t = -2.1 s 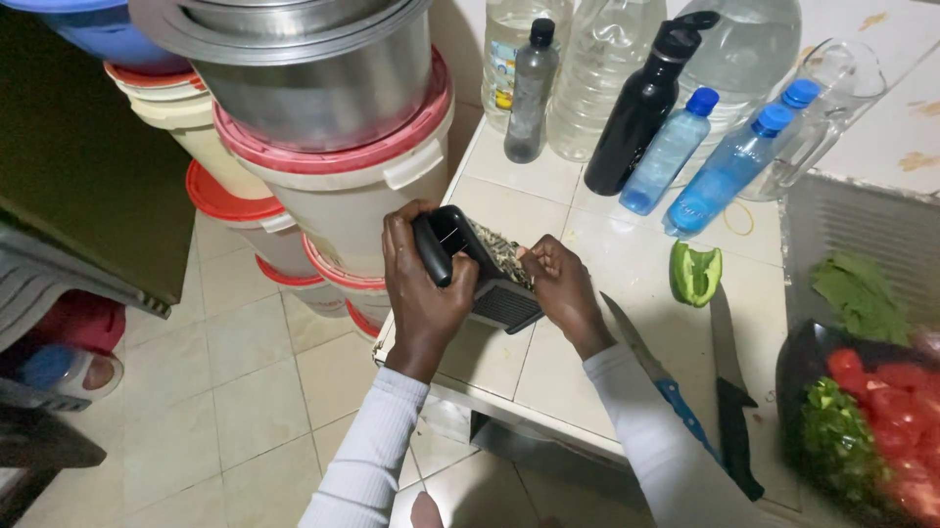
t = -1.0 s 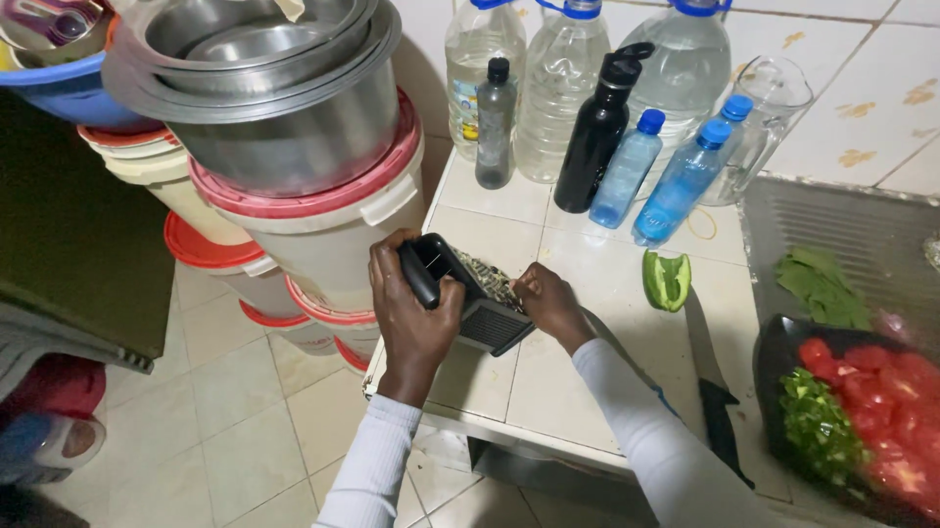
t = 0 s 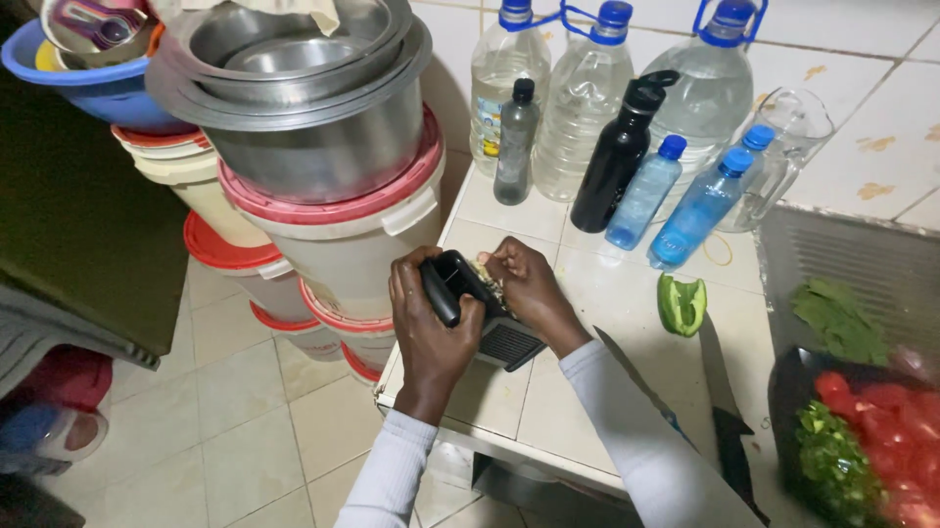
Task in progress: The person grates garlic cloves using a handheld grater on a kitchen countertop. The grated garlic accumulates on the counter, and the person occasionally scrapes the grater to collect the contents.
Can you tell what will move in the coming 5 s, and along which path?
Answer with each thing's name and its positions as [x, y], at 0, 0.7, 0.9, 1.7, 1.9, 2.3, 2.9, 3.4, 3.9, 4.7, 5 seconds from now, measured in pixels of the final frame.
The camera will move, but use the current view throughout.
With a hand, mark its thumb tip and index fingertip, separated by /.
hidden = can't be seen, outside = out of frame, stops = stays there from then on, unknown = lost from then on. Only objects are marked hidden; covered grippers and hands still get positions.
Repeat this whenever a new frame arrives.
peeled garlic clove: [482, 265] [498, 280] [513, 286] [471, 263] [500, 275] [484, 271] [483, 275] [501, 287] [502, 288] [512, 298] [512, 304]
left hand: [469, 302]/[441, 255] [470, 305]/[443, 259] [468, 303]/[444, 256] [463, 306]/[438, 259] [465, 305]/[439, 257] [464, 303]/[439, 256] [468, 304]/[443, 257] [468, 305]/[441, 260] [466, 305]/[439, 258] [448, 311]/[422, 263] [447, 312]/[420, 263]
right hand: [485, 261]/[492, 268] [508, 278]/[506, 282] [517, 288]/[516, 292] [478, 260]/[478, 265] [502, 273]/[504, 279] [492, 274]/[490, 276] [490, 272]/[490, 275] [511, 290]/[505, 288] [511, 293]/[506, 288] [522, 301]/[510, 295] [528, 309]/[506, 292]

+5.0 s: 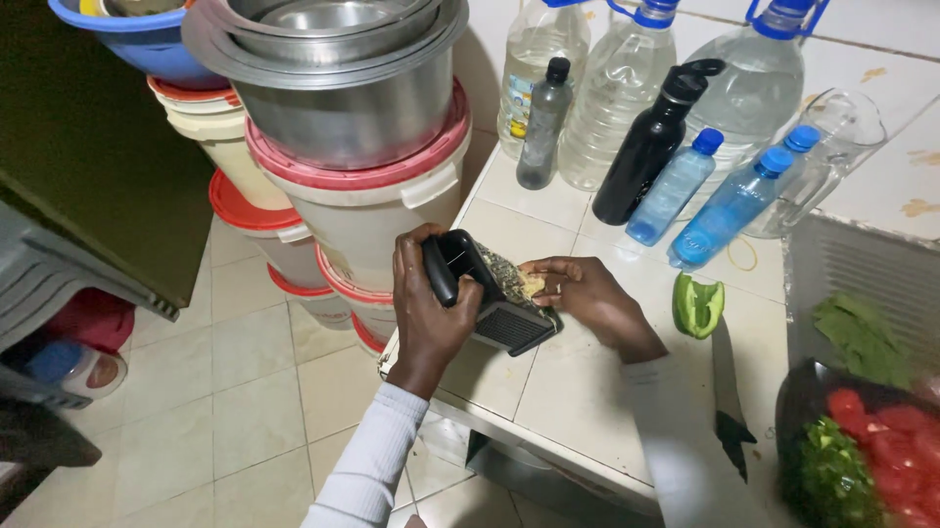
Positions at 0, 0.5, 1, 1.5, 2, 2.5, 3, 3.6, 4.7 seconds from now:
black box grater: [492, 295] [494, 290] [487, 289] [467, 269] [489, 275] [486, 262] [438, 216] [464, 226] [424, 209]
peeled garlic clove: [532, 282] [529, 276] [567, 276] hidden hidden hidden hidden hidden hidden
left hand: [465, 283]/[441, 230] [472, 278]/[446, 229] [454, 280]/[429, 225] [420, 247]/[401, 181] [471, 259]/[454, 194] [461, 220]/[448, 163] [377, 174]/[367, 112] [369, 148]/[397, 104] [322, 147]/[350, 114]
right hand: [548, 288]/[526, 269] [535, 289]/[532, 272] [576, 285]/[562, 270] [544, 272]/[528, 235] [518, 249]/[494, 220] [507, 256]/[498, 237] [574, 284]/[557, 277] [527, 243]/[513, 240] [530, 295]/[535, 275]

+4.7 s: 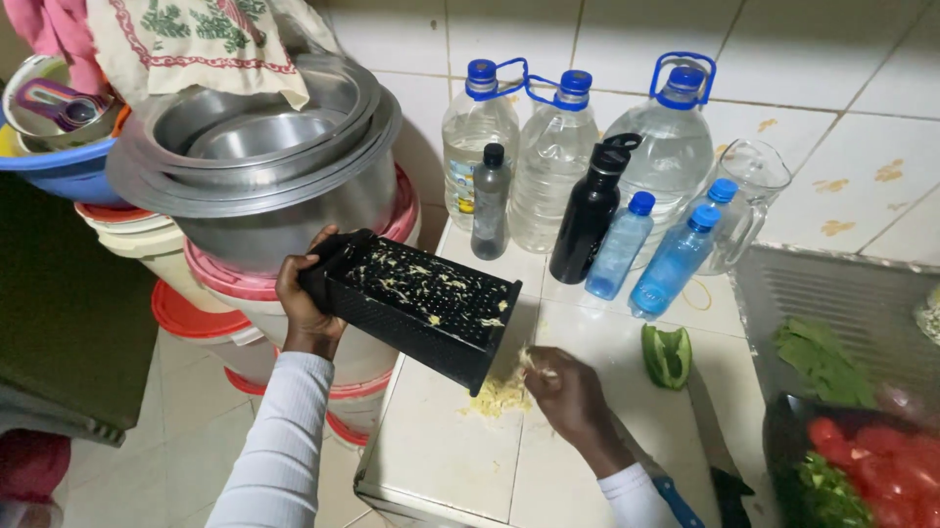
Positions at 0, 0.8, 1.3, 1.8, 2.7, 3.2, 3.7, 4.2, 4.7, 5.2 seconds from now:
black box grater: [414, 305] [449, 316] [409, 307] [431, 307] [445, 315] [439, 298] [446, 309] [456, 303] [464, 312] [465, 313]
left hand: [311, 262]/[335, 227] [357, 257]/[372, 227] [307, 272]/[329, 241] [334, 270]/[347, 239] [386, 273]/[380, 227] [394, 259]/[379, 220] [388, 285]/[378, 235] [431, 306]/[412, 251] [453, 318]/[430, 262] [452, 311]/[430, 255]
right hand: [528, 375]/[529, 354] [495, 378]/[498, 362] [521, 406]/[514, 381] [499, 362]/[512, 360] [532, 335]/[513, 321] [531, 363]/[517, 354] [524, 351]/[519, 329] [496, 334]/[486, 317] [493, 303]/[485, 290] [500, 306]/[486, 291]

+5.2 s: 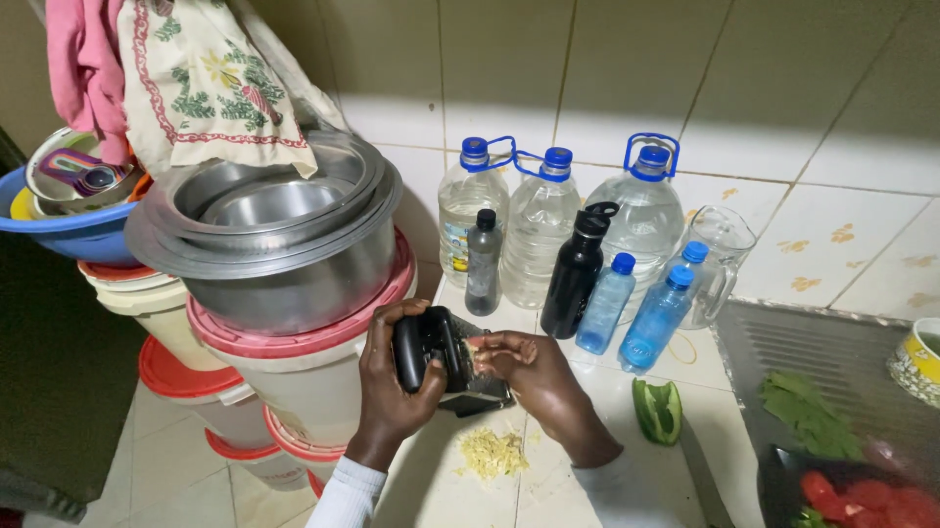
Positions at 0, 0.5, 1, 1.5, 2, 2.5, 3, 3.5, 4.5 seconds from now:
black box grater: [452, 364] [447, 363] [436, 365] [420, 378] [469, 389] [461, 391] [414, 382] [400, 386] [434, 350]
left hand: [440, 363]/[420, 310] [428, 363]/[416, 307] [390, 352]/[379, 301] [331, 340]/[340, 289] [375, 317]/[392, 273] [371, 318]/[386, 279] [315, 340]/[335, 302] [295, 354]/[316, 319] [355, 303]/[344, 279]
right hand: [485, 358]/[472, 344] [495, 402]/[462, 360] [519, 395]/[521, 389] [524, 431]/[508, 424] [528, 426]/[513, 423] [534, 428]/[521, 425] [545, 396]/[531, 386] [521, 425]/[524, 414] [530, 432]/[531, 420]

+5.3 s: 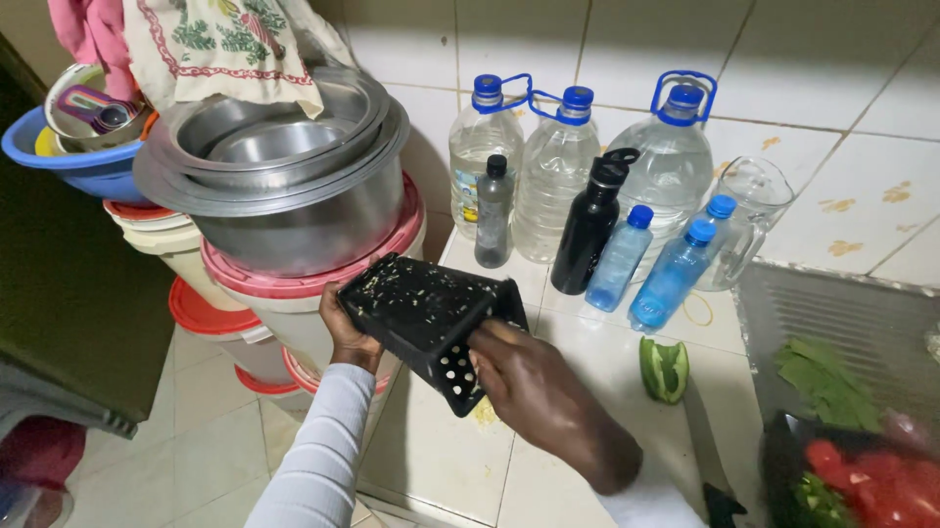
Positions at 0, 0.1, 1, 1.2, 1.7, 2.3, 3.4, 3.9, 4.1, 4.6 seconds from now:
black box grater: [427, 321] [435, 320] [431, 330] [453, 326] [462, 315] [443, 303] [444, 328] [414, 318] [423, 318] [449, 320]
left hand: [346, 287]/[374, 260] [347, 280]/[374, 255] [347, 278]/[358, 243] [397, 270]/[401, 228] [442, 264]/[442, 218] [397, 266]/[391, 220] [406, 288]/[411, 235] [366, 276]/[364, 229] [363, 271]/[362, 225] [396, 274]/[397, 227]
right hand: [482, 360]/[464, 351] [484, 358]/[482, 364] [548, 386]/[535, 371] [507, 316]/[507, 297] [497, 293]/[484, 259] [514, 384]/[513, 373] [522, 343]/[517, 331] [527, 371]/[517, 365] [530, 360]/[523, 355] [490, 308]/[491, 288]

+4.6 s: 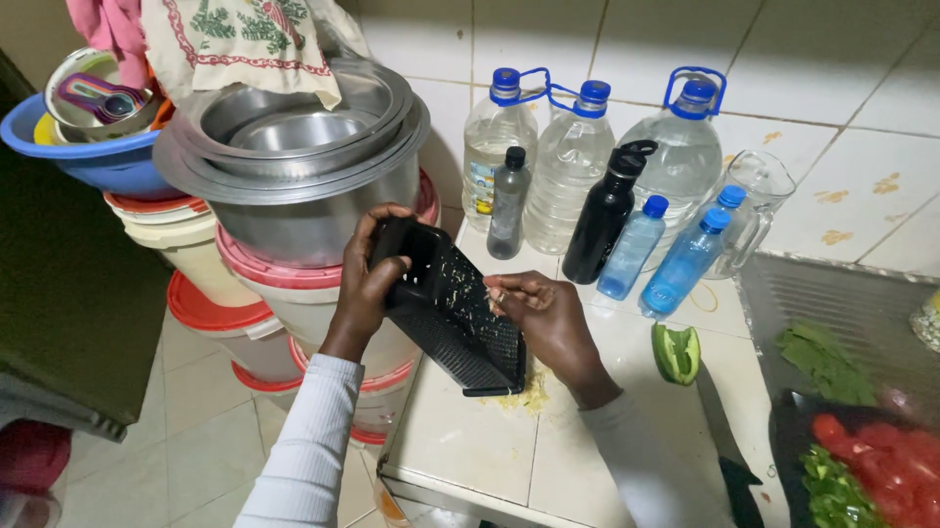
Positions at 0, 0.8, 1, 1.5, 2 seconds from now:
black box grater: [454, 308] [460, 301] [460, 295] [438, 276] [478, 274]
left hand: [402, 263]/[402, 217] [437, 260]/[431, 214] [438, 257]/[432, 211] [390, 242]/[377, 193] [469, 220]/[445, 186]
right hand: [494, 296]/[494, 278] [493, 313]/[478, 290] [478, 323]/[471, 294] [534, 385]/[525, 388] [548, 378]/[536, 387]

